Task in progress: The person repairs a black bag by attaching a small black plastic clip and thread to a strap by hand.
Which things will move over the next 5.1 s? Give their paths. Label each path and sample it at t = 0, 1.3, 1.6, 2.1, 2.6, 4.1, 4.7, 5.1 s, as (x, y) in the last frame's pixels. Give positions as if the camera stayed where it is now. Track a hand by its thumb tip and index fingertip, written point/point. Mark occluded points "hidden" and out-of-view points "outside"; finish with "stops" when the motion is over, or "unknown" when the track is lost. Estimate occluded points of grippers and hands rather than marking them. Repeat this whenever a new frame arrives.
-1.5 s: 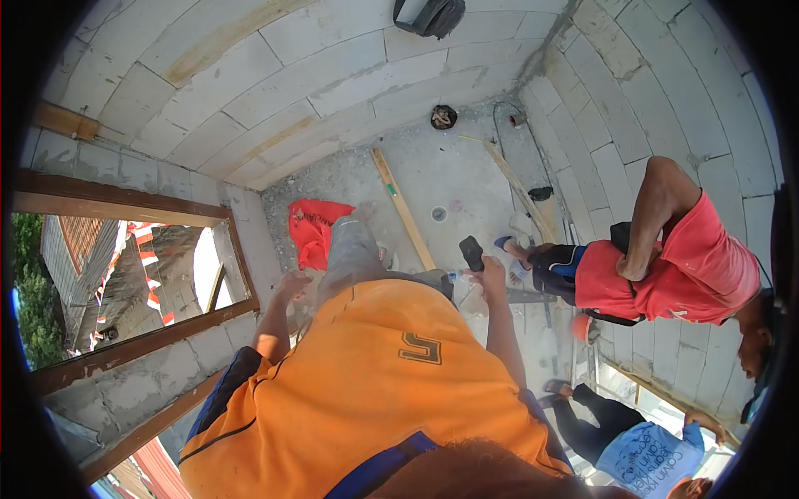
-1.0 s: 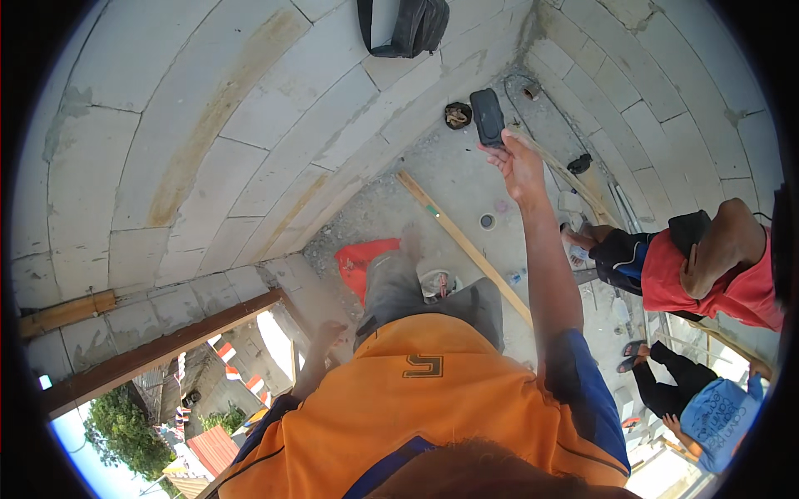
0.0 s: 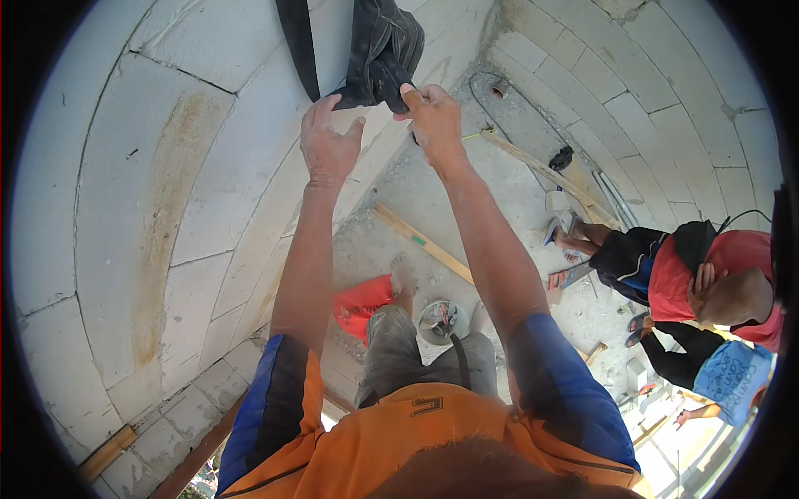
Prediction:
black zippered bag with strap: (381, 44) (377, 84) (372, 135) (327, 134) hidden hidden hidden hidden
small black zipper slider clip: hidden hidden hidden hidden (446, 167) (427, 179) (478, 220) (532, 349)
left hand: (360, 117)/(337, 94) (373, 158)/(364, 108) (368, 150)/(357, 100) (383, 231)/(370, 210) (396, 313)/(382, 292) (396, 298)/(375, 280) (415, 310)/(399, 295) (491, 337)/(486, 303)
right hand: (402, 84)/(404, 96) (401, 106)/(403, 106) (396, 117)/(399, 106) (468, 259)/(469, 254) (453, 225)/(452, 223) (433, 180)/(431, 175) (484, 222)/(481, 210) (541, 347)/(537, 333)

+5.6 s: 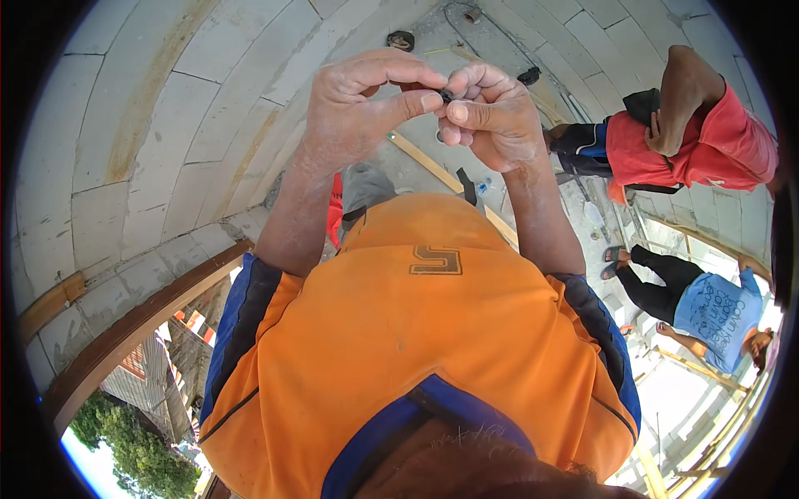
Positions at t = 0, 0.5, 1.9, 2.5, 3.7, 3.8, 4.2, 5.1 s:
small black zipper slider clip: (446, 95) (467, 151) (495, 129) (483, 121) (493, 120) (495, 114) (494, 115) (406, 44)
left hand: (434, 101)/(438, 77) (449, 150)/(454, 130) (472, 133)/(477, 121) (467, 130)/(477, 101) (477, 124)/(477, 106) (482, 122)/(484, 102) (484, 124)/(484, 98) (446, 111)/(449, 100)
right hand: (462, 101)/(457, 83) (494, 155)/(479, 125) (499, 135)/(493, 107) (492, 123)/(502, 79) (507, 109)/(485, 117) (508, 105)/(488, 115) (512, 114)/(495, 114) (460, 109)/(450, 97)

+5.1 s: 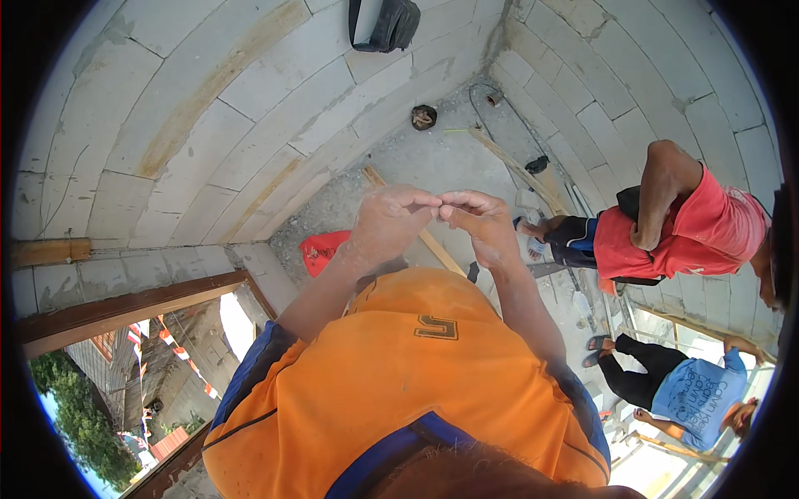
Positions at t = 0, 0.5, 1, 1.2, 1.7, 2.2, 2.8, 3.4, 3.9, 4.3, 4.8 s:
black zippered bag with strap: (393, 24) (393, 24) (393, 24) (393, 24) (393, 24) (393, 24) (393, 24) (402, 25) (409, 25) (403, 45) (414, 53)
small black zipper slider clip: (411, 145) (394, 120) (398, 81) (398, 74) (398, 58) (393, 66) (386, 77) hidden hidden hidden (413, 68)
left hand: (431, 207)/(434, 198) (354, 116)/(356, 109) (326, 112)/(328, 108) (334, 124)/(336, 123) (365, 81)/(367, 81) (369, 69)/(371, 70) (376, 73)/(381, 77) (381, 72)/(377, 69) (413, 34)/(389, 14) (396, 48)/(390, 46) (406, 54)/(400, 49)
right hand: (442, 207)/(437, 195) (397, 121)/(393, 118) (401, 76)/(399, 76) (398, 63)/(400, 66) (389, 56)/(395, 54) (384, 60)/(384, 63) (390, 70)/(389, 74) (415, 80)/(416, 84) (435, 105)/(435, 105) (426, 83)/(425, 82) (407, 69)/(411, 64)

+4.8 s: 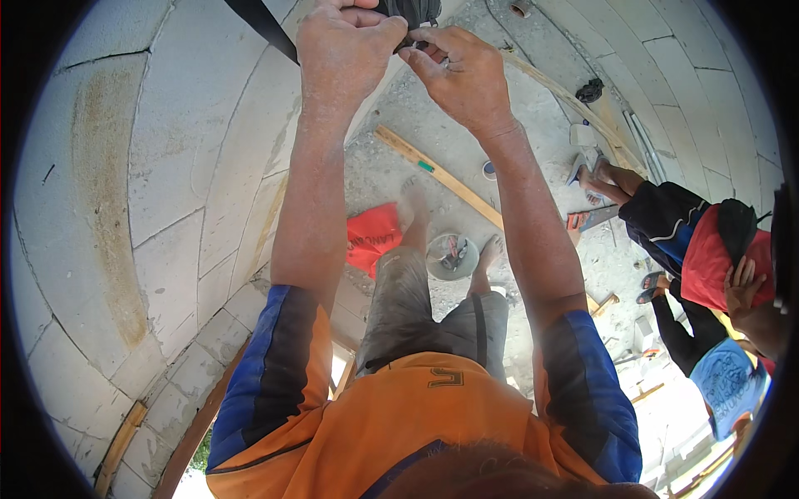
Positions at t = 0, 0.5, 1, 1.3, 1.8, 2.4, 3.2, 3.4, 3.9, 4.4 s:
black zippered bag with strap: (409, 12) (445, 47) (425, 104) (411, 114) (403, 126) (393, 134) (388, 135) (401, 113) (392, 91) (400, 104)
small black zipper slider clip: (418, 46) (434, 100) (460, 122) (452, 134) (453, 133) (438, 135) (445, 143) (443, 152) (443, 166) (450, 151)
left hand: (390, 20)/(371, 11) (436, 83)/(430, 65) (432, 98)/(424, 109) (426, 100)/(415, 113) (421, 112)/(407, 127) (413, 118)/(400, 133) (399, 121)/(392, 134) (393, 118)/(388, 130) (371, 117)/(361, 121) (381, 126)/(377, 133)
right hand: (405, 52)/(409, 35) (429, 84)/(428, 83) (459, 121)/(453, 102) (466, 139)/(455, 112) (472, 136)/(453, 114) (459, 139)/(439, 117) (463, 142)/(454, 132) (462, 152)/(454, 138) (454, 170)/(445, 149) (467, 153)/(448, 137)

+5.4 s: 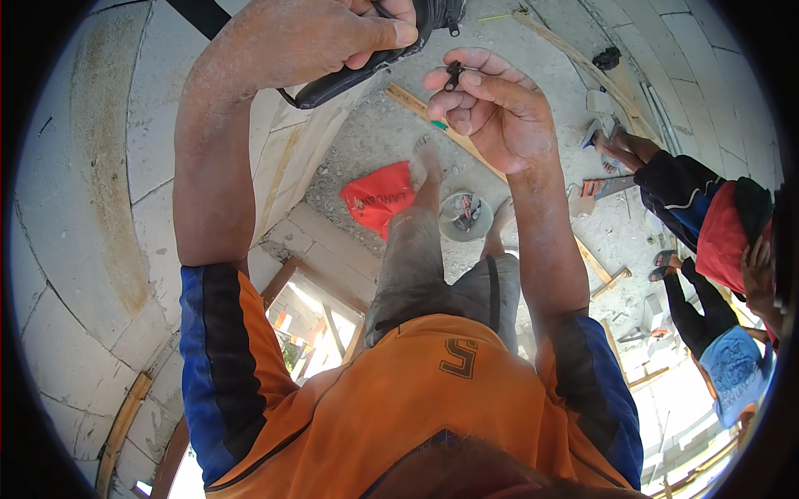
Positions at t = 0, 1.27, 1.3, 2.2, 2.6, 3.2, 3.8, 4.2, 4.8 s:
black zippered bag with strap: (421, 27) (429, 24) (429, 24) (394, 35) (384, 37) (384, 40) (387, 15) (397, 14) (414, 13)
small black zipper slider clip: (453, 72) (441, 61) (441, 59) (415, 41) (409, 43) (412, 41) (408, 38) (400, 56) (430, 26)
left hand: (404, 33)/(400, 41) (410, 29)/(402, 37) (407, 29)/(400, 37) (393, 19)/(384, 39) (391, 16)/(379, 35) (393, 17)/(389, 37) (352, 40)/(360, 49) (341, 11)/(348, 9) (401, 6)/outside
right hand: (473, 70)/(449, 54) (454, 64)/(442, 51) (451, 63)/(441, 49) (418, 51)/(419, 32) (409, 54)/(411, 28) (412, 51)/(415, 30) (416, 47)/(413, 27) (403, 61)/(402, 46) (437, 40)/(438, 19)

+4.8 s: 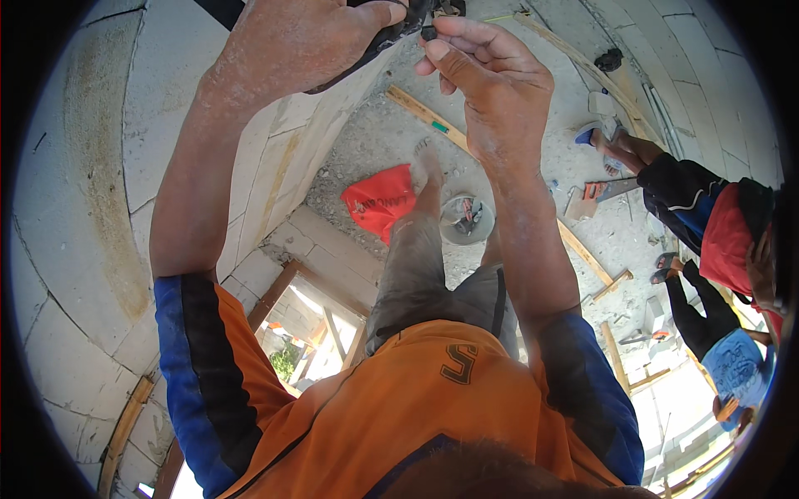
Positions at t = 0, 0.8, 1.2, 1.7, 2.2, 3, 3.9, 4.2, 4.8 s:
black zippered bag with strap: (409, 21) (378, 45) (377, 49) (375, 52) (401, 17) (399, 7) (396, 6) (393, 13) (365, 24)
small black zipper slider clip: (428, 34) (419, 31) (423, 36) (416, 40) (407, 57) (402, 50) (401, 54) (391, 58) (389, 53)
left hand: (396, 14)/outside (388, 11)/outside (389, 17)/outside (381, 32)/outside (376, 46)/(390, 40) (365, 43)/(367, 33) (367, 47)/(346, 38) (362, 42)/(354, 24) (332, 29)/(368, 17)
right hand: (435, 48)/(436, 26) (429, 44)/(427, 21) (436, 49)/(435, 17) (422, 53)/(420, 22) (413, 71)/(414, 45) (408, 68)/(409, 44) (410, 70)/(415, 42) (402, 69)/(398, 45) (398, 60)/(394, 35)

